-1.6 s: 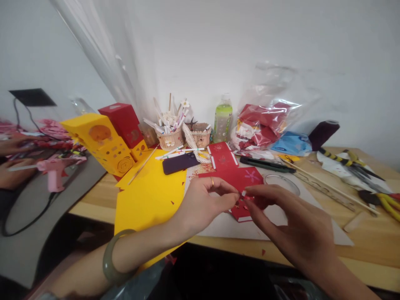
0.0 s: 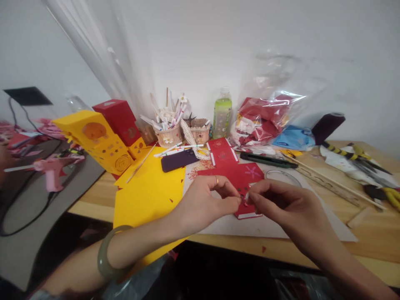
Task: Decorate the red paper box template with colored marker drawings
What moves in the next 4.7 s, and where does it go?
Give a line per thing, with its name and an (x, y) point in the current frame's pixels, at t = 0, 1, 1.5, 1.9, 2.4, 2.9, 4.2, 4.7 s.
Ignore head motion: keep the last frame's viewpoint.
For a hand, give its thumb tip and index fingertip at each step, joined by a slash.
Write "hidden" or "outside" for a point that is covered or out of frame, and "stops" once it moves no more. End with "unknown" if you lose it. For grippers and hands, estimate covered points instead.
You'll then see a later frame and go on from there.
red paper box template: (231, 175) (231, 175) (228, 174) (228, 173) (228, 172) (227, 174) (225, 176) (221, 173)
tiny dark decoration: (243, 198) (224, 185) hidden hidden hidden hidden hidden (231, 191)
left hand: (237, 203)/(239, 203) (221, 183)/(224, 187) (221, 189)/(223, 192) (223, 194)/(224, 198) (223, 201)/(222, 203) (222, 198)/(222, 206) (223, 198)/(223, 194) (213, 199)/(234, 200)
right hand: (245, 195)/(249, 204) (271, 182)/(267, 177) (245, 213)/(247, 193) (248, 214)/(248, 199) (251, 198)/(239, 199) (250, 203)/(234, 196) (254, 190)/(248, 194) (230, 186)/(229, 194)

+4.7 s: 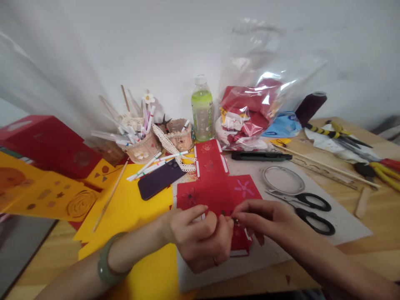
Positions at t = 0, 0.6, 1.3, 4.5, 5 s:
red paper box template: (216, 191) (216, 192) (215, 193) (252, 217) (244, 205)
tiny dark decoration: (236, 220) (222, 199) (230, 189) hidden hidden
left hand: (214, 235)/(242, 234) (213, 222)/(200, 205) (239, 232)/(227, 235) (225, 258)/(226, 238) (220, 256)/(217, 232)
right hand: (234, 216)/(234, 226) (223, 197)/(222, 201) (230, 187)/(226, 186) unknown

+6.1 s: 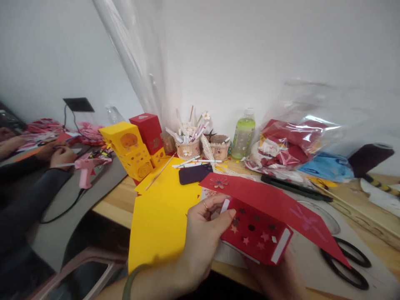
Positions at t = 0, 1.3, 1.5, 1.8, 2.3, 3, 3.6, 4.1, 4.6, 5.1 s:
red paper box template: (259, 206) (257, 206) (256, 208) (255, 208) (254, 206) (250, 198) (242, 200) (235, 198) stops
tiny dark decoration: hidden hidden hidden hidden hidden (296, 236) (245, 210) (248, 213) stops
left hand: (237, 212)/(230, 200) (248, 221)/(244, 213) (251, 223)/(246, 217) (250, 223)/(247, 216) (248, 224)/(245, 211) (237, 209)/(232, 205) (245, 215)/(241, 205) (245, 214)/(237, 197) (244, 213)/(243, 205) (245, 214)/(241, 209)
right hand: (264, 221)/(252, 211) (248, 216)/(247, 210) (249, 216)/(250, 213) (249, 216)/(251, 213) (251, 216)/(252, 212) (294, 238)/(290, 232) (259, 222)/(248, 210) (254, 215)/(251, 219) stops

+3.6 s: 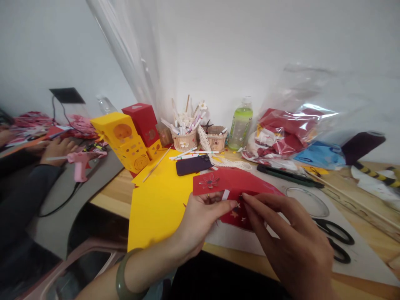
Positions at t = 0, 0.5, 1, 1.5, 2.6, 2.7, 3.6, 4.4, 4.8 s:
red paper box template: (239, 187) (232, 185) (229, 185) (229, 186) (228, 178) (230, 179) (235, 182) (235, 186) (237, 184)
tiny dark decoration: (241, 197) (244, 199) (244, 200) (244, 200) (225, 187) (225, 190) (227, 195) hidden hidden
left hand: (241, 200)/(237, 192) (241, 200)/(234, 185) (240, 199)/(239, 191) (241, 200)/(238, 196) (225, 187)/(221, 181) (226, 190)/(224, 184) (232, 209)/(227, 188) (212, 179)/(218, 174) (220, 188)/(226, 191)
right hand: (255, 207)/(244, 196) (250, 200)/(247, 204) (248, 199)/(246, 205) (250, 201)/(247, 207) (276, 199)/(269, 219) (265, 202)/(255, 215) (254, 202)/(257, 217) (259, 194)/(255, 194) (318, 191)/(313, 190)

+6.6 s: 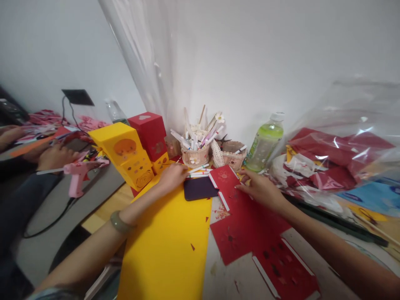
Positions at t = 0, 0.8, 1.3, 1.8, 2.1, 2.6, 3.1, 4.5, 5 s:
red paper box template: (253, 223) (260, 234) (264, 225) (259, 228) stops
white marker with green tip: (196, 169) (239, 194) (324, 244) (334, 265) outside (343, 266) (338, 279) (339, 284) (338, 284)
left hand: (189, 173)/(188, 168) (248, 199)/(253, 186) (282, 260)/(269, 241) (290, 272)/(265, 256) (258, 260)/(235, 285) (246, 245)/(260, 255) (255, 256)/(263, 259) (261, 258)/(251, 254) (264, 256)/(249, 250)
right hand: (237, 183)/(237, 177) (246, 188)/(245, 188) (284, 229)/(284, 239) (287, 245)/(301, 275) outside (281, 244)/(296, 255) (276, 248)/(290, 264) (273, 250)/(289, 269) (275, 250)/(291, 270)

